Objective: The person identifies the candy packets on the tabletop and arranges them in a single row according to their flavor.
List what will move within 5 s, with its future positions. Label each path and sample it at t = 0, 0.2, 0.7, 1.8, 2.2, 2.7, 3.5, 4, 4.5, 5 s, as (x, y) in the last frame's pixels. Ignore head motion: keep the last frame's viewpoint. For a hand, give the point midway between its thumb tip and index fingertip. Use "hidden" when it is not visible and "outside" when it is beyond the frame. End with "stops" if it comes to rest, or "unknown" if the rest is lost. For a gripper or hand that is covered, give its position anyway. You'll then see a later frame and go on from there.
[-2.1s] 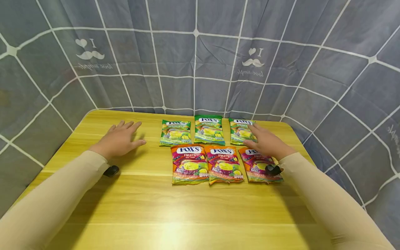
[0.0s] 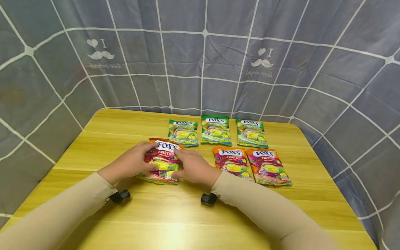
orange Fox's Fruits candy packet: (162, 161) (148, 161) (123, 158) (109, 154) stops
left hand: (157, 155) (144, 155) (118, 155) (103, 152) (103, 152) (103, 152) (107, 149) (160, 143) (206, 156) (220, 163)
right hand: (170, 162) (155, 162) (126, 161) (117, 155) (117, 155) (117, 155) (126, 151) (183, 151) (227, 159) (235, 166)

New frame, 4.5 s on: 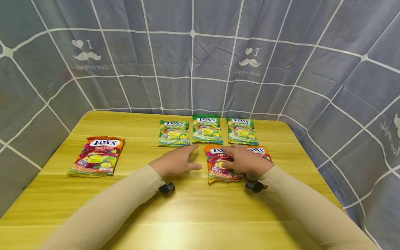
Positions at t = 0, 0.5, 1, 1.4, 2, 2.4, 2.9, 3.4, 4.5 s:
orange Fox's Fruits candy packet: (221, 164) (224, 164) (224, 163) (225, 163) (222, 160) (207, 156) (172, 154) (148, 158) (137, 157)
left hand: (198, 155) (212, 162) (213, 163) (213, 163) (213, 161) (199, 158) (164, 155) (141, 159) (129, 157)
right hand: (219, 157) (227, 163) (227, 164) (227, 164) (226, 162) (210, 157) (176, 156) (154, 157) (142, 157)

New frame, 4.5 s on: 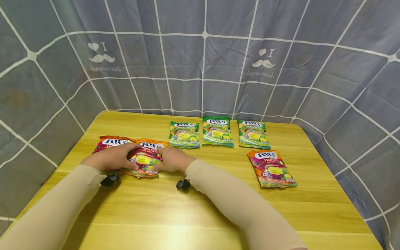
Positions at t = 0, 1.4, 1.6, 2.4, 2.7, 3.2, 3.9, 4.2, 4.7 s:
orange Fox's Fruits candy packet: (272, 169) (272, 169) (272, 169) (272, 169) (272, 169) (272, 169) (272, 169) (285, 168) (288, 166)
left hand: (139, 158) (139, 159) (139, 159) (139, 160) (139, 159) (174, 149) (240, 163) (251, 165) (261, 171)
right hand: (152, 158) (151, 159) (151, 159) (151, 159) (154, 155) (209, 150) (271, 163) (272, 166) (272, 167)

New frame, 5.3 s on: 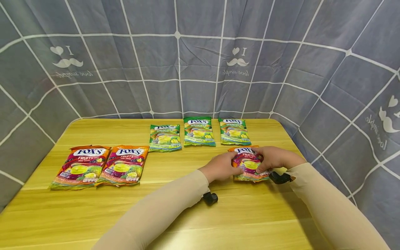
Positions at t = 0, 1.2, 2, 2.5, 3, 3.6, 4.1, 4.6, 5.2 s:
orange Fox's Fruits candy packet: (249, 164) (197, 159) (168, 164) (162, 165) stops
left hand: (239, 162) (190, 154) (160, 159) (154, 162) (153, 165) stops
right hand: (250, 161) (202, 155) (174, 159) (169, 161) (171, 164) stops

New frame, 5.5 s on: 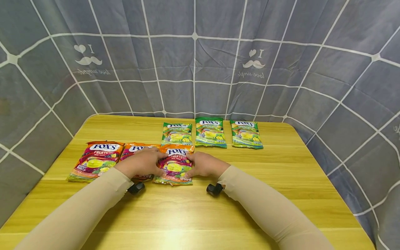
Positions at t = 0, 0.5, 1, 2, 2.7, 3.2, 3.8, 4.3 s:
green Fox's candy packet: (177, 134) (177, 134) (177, 134) (178, 134) (178, 133) (178, 130) (183, 116) (203, 138)
left hand: (165, 165) (167, 157) (164, 132) (169, 133) (170, 134) (169, 127) (174, 115) (194, 135)
right hand: (182, 165) (183, 153) (184, 132) (181, 134) (181, 134) (181, 129) (189, 118) (208, 136)

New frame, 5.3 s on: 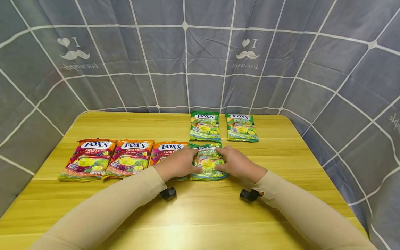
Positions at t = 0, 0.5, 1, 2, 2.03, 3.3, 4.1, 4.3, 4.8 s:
left hand: (199, 161) (199, 161) (199, 162) (199, 163) (199, 163) (199, 163) (199, 163) (198, 163) (196, 146)
right hand: (213, 159) (213, 160) (213, 161) (213, 162) (213, 162) (213, 162) (213, 162) (213, 162) (212, 141)

